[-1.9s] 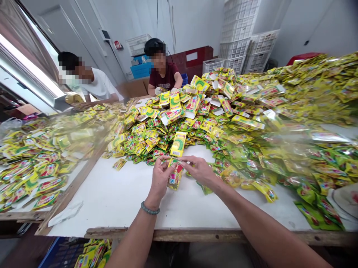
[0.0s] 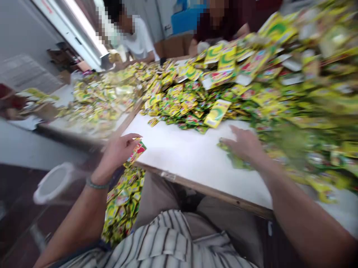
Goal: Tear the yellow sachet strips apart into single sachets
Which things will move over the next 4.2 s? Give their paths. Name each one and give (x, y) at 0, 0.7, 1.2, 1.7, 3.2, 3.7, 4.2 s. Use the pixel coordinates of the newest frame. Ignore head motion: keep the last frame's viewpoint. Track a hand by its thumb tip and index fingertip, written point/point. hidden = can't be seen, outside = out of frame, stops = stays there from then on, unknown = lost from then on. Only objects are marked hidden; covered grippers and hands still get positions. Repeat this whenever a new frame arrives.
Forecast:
yellow printed carton: (217, 113) (217, 113) (219, 112) (213, 144) (205, 138) (205, 140) (210, 143)
green sachet: (225, 146) (228, 136) (243, 125) (230, 134) hidden hidden hidden
yellow sachet: hidden hidden hidden hidden hidden (236, 126) (224, 134)
left hand: (140, 143)/(141, 140) (185, 124)/(183, 127) (218, 122)/(218, 111) (222, 142)/(219, 132) (211, 134)/(205, 123) (212, 135)/(207, 125) (218, 139)/(216, 130)
right hand: (222, 139)/(228, 128) (221, 133)/(226, 133) (239, 122)/(242, 120) (225, 134)/(226, 133) (235, 130)/(236, 125) (234, 125)/(233, 127) (229, 134)/(225, 135)

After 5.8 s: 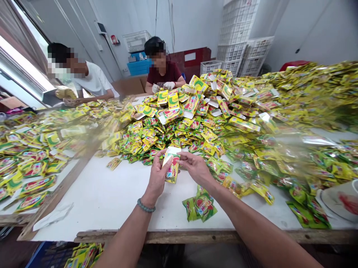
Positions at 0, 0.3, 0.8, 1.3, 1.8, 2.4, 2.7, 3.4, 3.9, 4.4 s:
yellow printed carton: (172, 167) (173, 172) (175, 175) (171, 176) (170, 181) hidden hidden hidden hidden hidden
yellow sachet strip: hidden hidden hidden hidden hidden hidden (175, 149) (175, 147) (177, 161) (179, 160)
green sachet: hidden hidden hidden hidden hidden hidden (197, 153) (196, 155) (193, 157) (188, 158)
left hand: (174, 159)/(167, 151) (177, 166)/(171, 158) (180, 168)/(171, 159) (175, 165)/(171, 157) (176, 167)/(174, 160) (119, 198)/(114, 201) (179, 156)/(173, 158) (175, 153)/(175, 151) (174, 158)/(172, 161) (184, 164)/(180, 163)
right hand: (179, 159)/(178, 156) (178, 162)/(178, 160) (178, 164)/(179, 162) (178, 166)/(174, 165) (175, 168)/(171, 169) (199, 161)/(202, 156) (197, 156)/(199, 157) (194, 157)/(197, 159) (185, 158)/(195, 162) (182, 162)/(184, 160)

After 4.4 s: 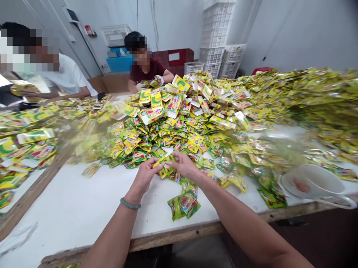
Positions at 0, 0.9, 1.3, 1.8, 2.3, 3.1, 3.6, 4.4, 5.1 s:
yellow printed carton: (174, 106) (172, 106) (158, 165) (162, 166) (163, 173) (160, 171) (157, 163) (159, 171) (156, 171)
yellow sachet strip: (164, 161) (174, 175) stops
green sachet: (173, 158) (172, 112) (175, 126) (180, 147) (174, 154) hidden hidden hidden hidden
left hand: (168, 164)/(165, 163) (153, 153)/(152, 156) (158, 161)/(158, 152) (166, 164)/(166, 160) (168, 166)/(168, 161) (164, 163)/(164, 159) (157, 156)/(152, 149) (162, 161)/(157, 154) (154, 157)/(154, 151)
right hand: (166, 162)/(168, 160) (165, 111)/(169, 107) (167, 174)/(161, 173) (174, 147)/(175, 145) (168, 157)/(168, 154) (162, 163)/(160, 154) (160, 158)/(160, 155) (164, 159)/(165, 159) (158, 161)/(155, 157)

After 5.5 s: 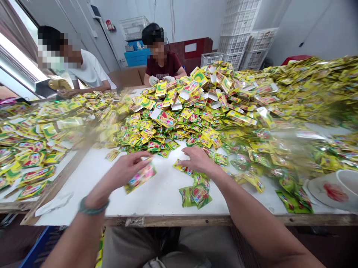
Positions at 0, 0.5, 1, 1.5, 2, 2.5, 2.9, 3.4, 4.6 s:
yellow printed carton: (164, 118) (164, 118) (164, 118) (164, 118) (164, 118) (164, 118) (162, 114) (159, 140) (169, 164)
yellow sachet strip: (183, 167) (175, 158) (177, 151) (173, 159) (171, 158) (183, 148) (181, 150) (189, 144) (182, 150)
green sachet: hidden (176, 171) (171, 166) (166, 160) hidden hidden hidden hidden hidden
left hand: (157, 158)/(156, 155) (135, 182)/(132, 182) unknown
right hand: (177, 163)/(179, 155) (173, 158)/(179, 161) (175, 153)/(178, 151) (172, 160)/(175, 157) (171, 155)/(175, 153) (176, 147)/(177, 147) (176, 152)/(175, 150) (180, 143)/(176, 144) (177, 151)/(179, 151)

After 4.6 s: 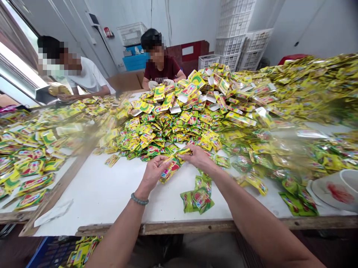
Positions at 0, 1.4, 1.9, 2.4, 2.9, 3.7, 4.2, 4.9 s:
yellow printed carton: (170, 168) (170, 169) (169, 168) (167, 161) (168, 167) (163, 169) (138, 184) hidden
left hand: (172, 161)/(170, 160) (174, 164)/(173, 157) (174, 161)/(171, 157) (170, 157)/(164, 147) (168, 157)/(161, 153) (166, 157)/(164, 152) (154, 171)/(154, 162) (156, 169)/(153, 175)
right hand: (178, 155)/(179, 154) (178, 154)/(179, 149) (176, 160)/(172, 150) (171, 155)/(172, 155) (172, 155)/(170, 158) (170, 160)/(166, 156) (188, 141)/(188, 137) (182, 153)/(182, 151)

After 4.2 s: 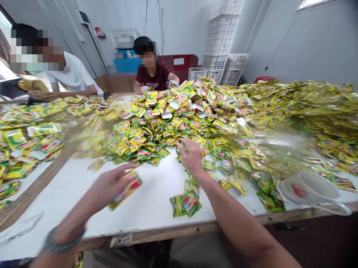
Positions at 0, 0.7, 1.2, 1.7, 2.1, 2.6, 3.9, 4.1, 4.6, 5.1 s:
yellow printed carton: hidden (160, 107) (160, 107) (160, 107) (160, 107) (160, 107) (160, 107) (161, 108) (155, 147) (155, 163)
yellow and green sachets: hidden (169, 164) (167, 163) (163, 170) (158, 170) (161, 168) (163, 172) (163, 170) (165, 166) (167, 167)
left hand: (144, 175)/(144, 166) (146, 173)/(142, 180) (169, 169)/(162, 167) (170, 189)/(171, 182) (161, 168)/(159, 167) (163, 170)/(157, 165) (158, 122)/(151, 121) (163, 116)/(161, 103) (146, 144)/(149, 139) (159, 168)/(158, 160)
right hand: (178, 146)/(178, 142) (172, 157)/(172, 156) (168, 162)/(166, 151) (167, 164)/(162, 156) (173, 155)/(173, 148) (163, 164)/(165, 164) (165, 164)/(167, 166) (164, 166)/(165, 164) (167, 162)/(165, 156) (163, 166)/(163, 165)

